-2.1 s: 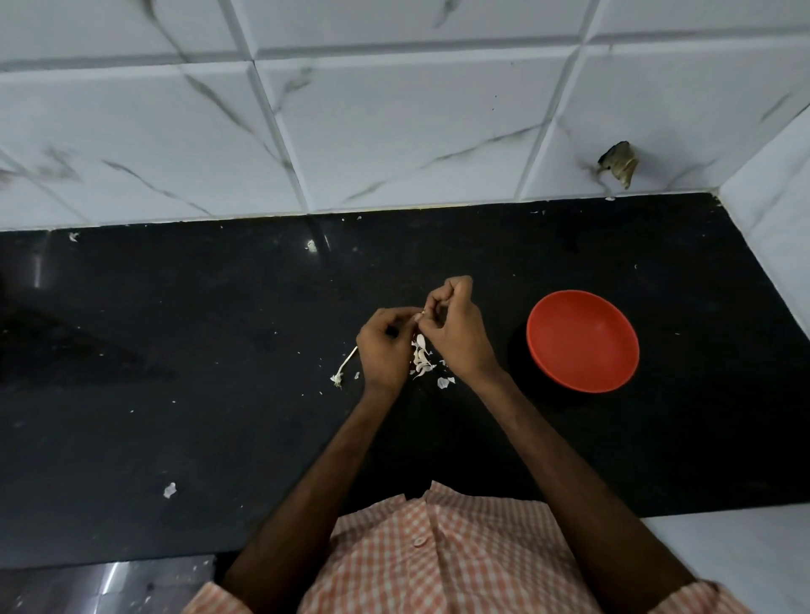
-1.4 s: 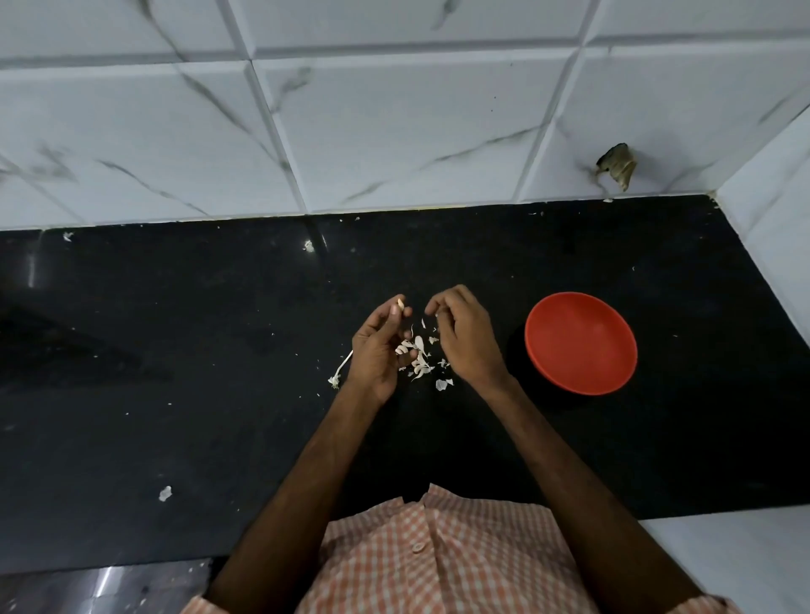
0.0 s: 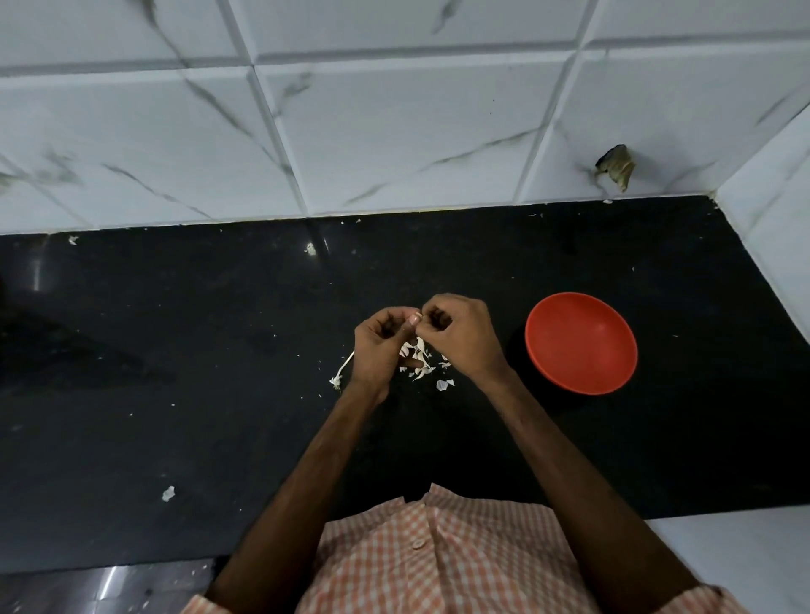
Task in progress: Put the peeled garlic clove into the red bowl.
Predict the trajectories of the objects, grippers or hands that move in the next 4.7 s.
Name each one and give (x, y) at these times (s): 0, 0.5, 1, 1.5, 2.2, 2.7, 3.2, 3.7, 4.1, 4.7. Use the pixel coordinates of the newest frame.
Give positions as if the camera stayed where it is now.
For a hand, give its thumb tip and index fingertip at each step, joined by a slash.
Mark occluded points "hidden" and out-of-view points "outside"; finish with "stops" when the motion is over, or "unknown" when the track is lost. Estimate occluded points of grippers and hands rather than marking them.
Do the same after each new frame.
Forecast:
small garlic clove: (416, 318) (419, 314) (418, 313) (407, 314) (405, 314) (451, 319) (571, 333) stops
small garlic clove: hidden hidden hidden hidden hidden (468, 355) (468, 355) (468, 355) (457, 350) (444, 343)
left hand: (416, 318)/(419, 318) (413, 320)/(417, 318) (414, 319)/(419, 314) (407, 324)/(403, 317) (402, 323)/(401, 319) (449, 329)/(445, 317) (498, 306)/(503, 302) (434, 340)/(439, 335) (429, 353)/(434, 350) (440, 347)/(439, 356)
right hand: (417, 318)/(424, 323) (422, 321)/(425, 324) (421, 318)/(423, 319) (440, 330)/(441, 323) (448, 321)/(446, 333) (491, 303)/(461, 305) (608, 319)/(568, 308) (486, 341)/(480, 332) (465, 354)/(463, 350) (451, 352)/(449, 349)

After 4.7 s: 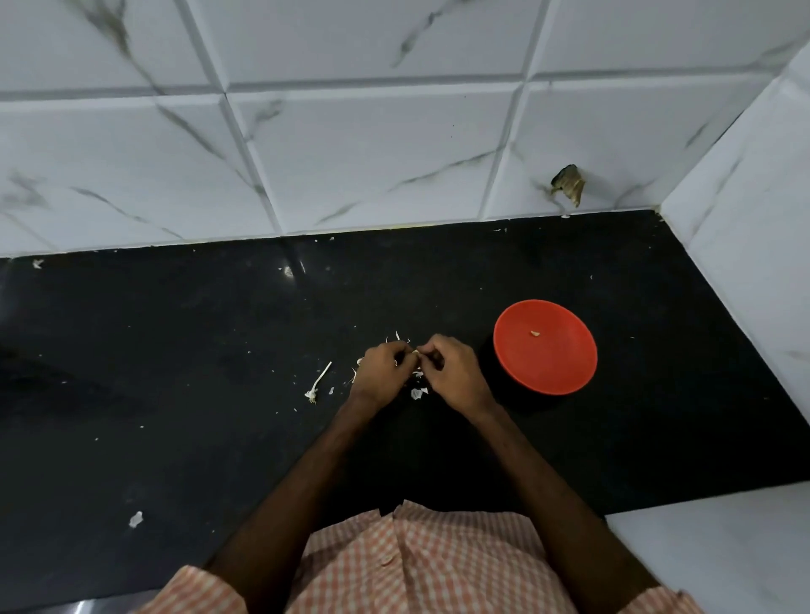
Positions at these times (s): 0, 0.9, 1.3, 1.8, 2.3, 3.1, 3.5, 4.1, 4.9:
small garlic clove: (416, 352) (416, 340) (414, 338) (412, 335) (416, 329) (412, 323) (415, 328) (403, 321) (411, 320)
left hand: (412, 355)/(412, 365) (406, 348)/(415, 360) (407, 343)/(416, 353) (403, 338)/(413, 350) (415, 330)/(416, 344) (408, 328)/(410, 341) (409, 334)/(412, 347) (396, 327)/(402, 338) (404, 324)/(407, 339)
right hand: (423, 360)/(421, 357) (422, 349)/(418, 342) (420, 342)/(416, 337) (423, 332)/(416, 331) (422, 326)/(420, 326) (421, 325)/(416, 319) (420, 331)/(413, 329) (413, 331)/(409, 322) (420, 323)/(416, 322)

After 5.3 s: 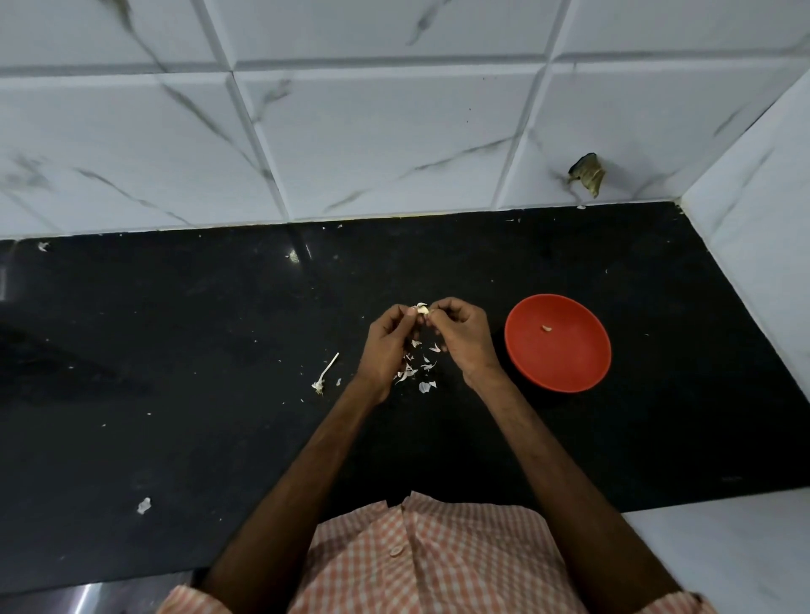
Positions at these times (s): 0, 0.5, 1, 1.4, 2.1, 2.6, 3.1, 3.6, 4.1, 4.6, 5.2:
small garlic clove: (421, 309) (415, 306) (425, 313) (417, 312) (436, 306) (547, 328) (538, 333) stops
larger garlic clove: hidden hidden hidden hidden hidden hidden hidden hidden hidden (412, 358) (397, 339)
left hand: (412, 312)/(424, 325) (409, 315)/(413, 326) (417, 313)/(423, 330) (410, 312)/(416, 330) (411, 332)/(408, 337) (436, 330)/(427, 345) (429, 340)/(424, 348) (410, 337)/(410, 355) (378, 352)/(377, 359) (382, 356)/(383, 356) (375, 348)/(380, 348)
right hand: (429, 315)/(426, 316) (422, 323)/(417, 324) (432, 307)/(426, 307) (427, 313)/(423, 311) (440, 314)/(438, 300) (547, 339)/(552, 325) (550, 341)/(542, 327) (495, 322)/(481, 331) (396, 379)/(397, 358) (419, 365)/(413, 357) (397, 344)/(398, 337)

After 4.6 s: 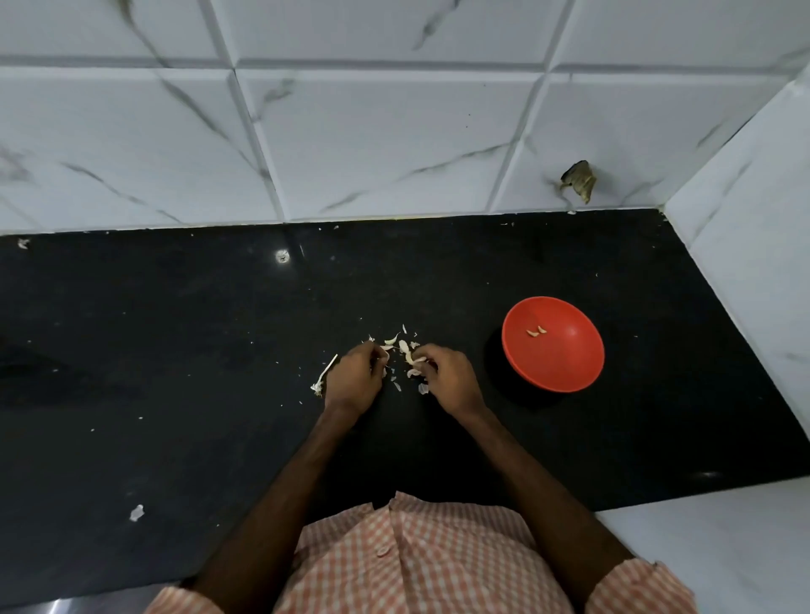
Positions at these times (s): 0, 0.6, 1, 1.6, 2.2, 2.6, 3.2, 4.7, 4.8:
larger garlic clove: (411, 360) (397, 340) (400, 341) (399, 341) (396, 327) (395, 329) (399, 345) stops
left hand: (381, 357)/(383, 358) (375, 350)/(380, 349) (391, 347)/(388, 363) (394, 346)/(397, 365) (393, 334)/(396, 332) (391, 332)/(394, 331) (396, 340)/(393, 341) stops
right hand: (418, 366)/(412, 358) (397, 346)/(398, 339) (401, 347)/(396, 342) (404, 337)/(399, 343) (399, 327)/(395, 342) (408, 328)/(401, 325) (402, 345)/(409, 350) stops

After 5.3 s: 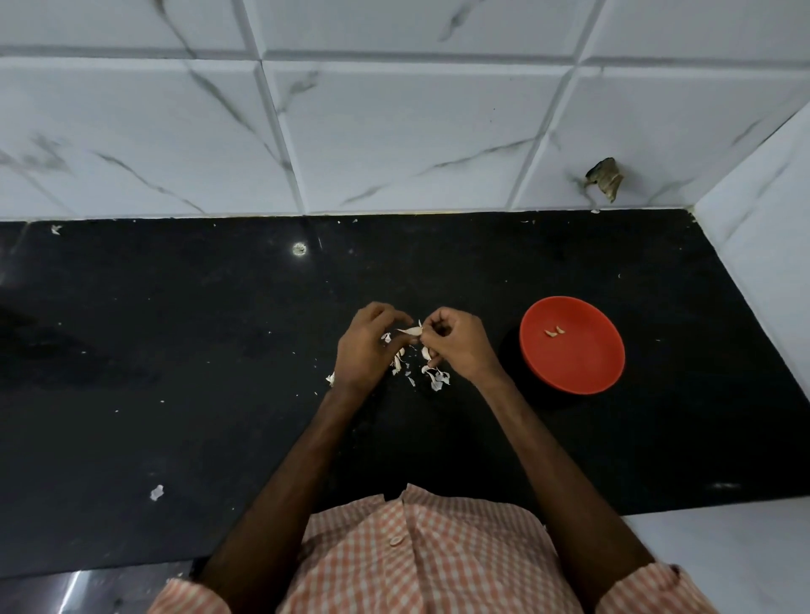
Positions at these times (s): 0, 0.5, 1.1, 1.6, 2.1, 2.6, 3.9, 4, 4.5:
larger garlic clove: (413, 330) (410, 317) (405, 313) (411, 321) (411, 315) (407, 317) (409, 311) stops
left hand: (415, 336)/(410, 323) (411, 326)/(412, 314) (402, 318)/(409, 318) (409, 316)/(410, 325) (401, 308)/(404, 327) (393, 305)/(405, 327) (406, 312)/(411, 319) (407, 311)/(411, 319) (403, 306)/(412, 319)
right hand: (419, 334)/(422, 333) (420, 320)/(415, 324) (423, 323)/(428, 324) (414, 317)/(414, 317) (415, 317)/(411, 313) (416, 319)/(418, 306) (416, 312)/(416, 313) (418, 313)/(416, 312) (423, 312)/(418, 309)

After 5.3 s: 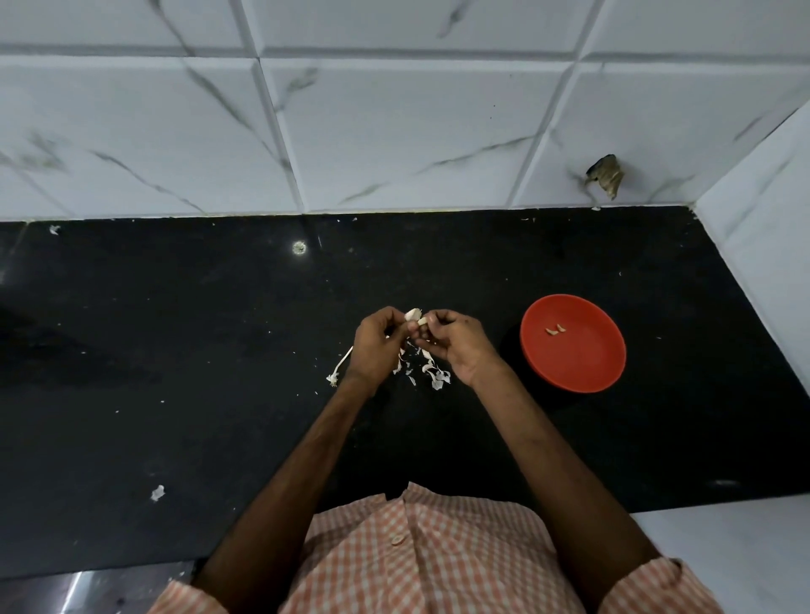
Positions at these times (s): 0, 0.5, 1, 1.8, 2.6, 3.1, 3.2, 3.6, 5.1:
larger garlic clove: (418, 318) (413, 316) (405, 316) (407, 326) (409, 327) (404, 322) (402, 324) (380, 311) (405, 326)
left hand: (412, 323)/(409, 333) (409, 321)/(405, 329) (404, 314)/(406, 326) (406, 327)/(420, 343) (411, 331)/(410, 337) (407, 328)/(400, 329) (406, 329)/(399, 332) (380, 319)/(377, 319) (401, 326)/(399, 345)
right hand: (424, 320)/(420, 320) (423, 311)/(420, 338) (418, 321)/(412, 322) (429, 338)/(425, 331) (417, 324)/(415, 326) (423, 327)/(414, 324) (422, 329)/(415, 326) (418, 329)/(409, 329) (423, 320)/(416, 327)

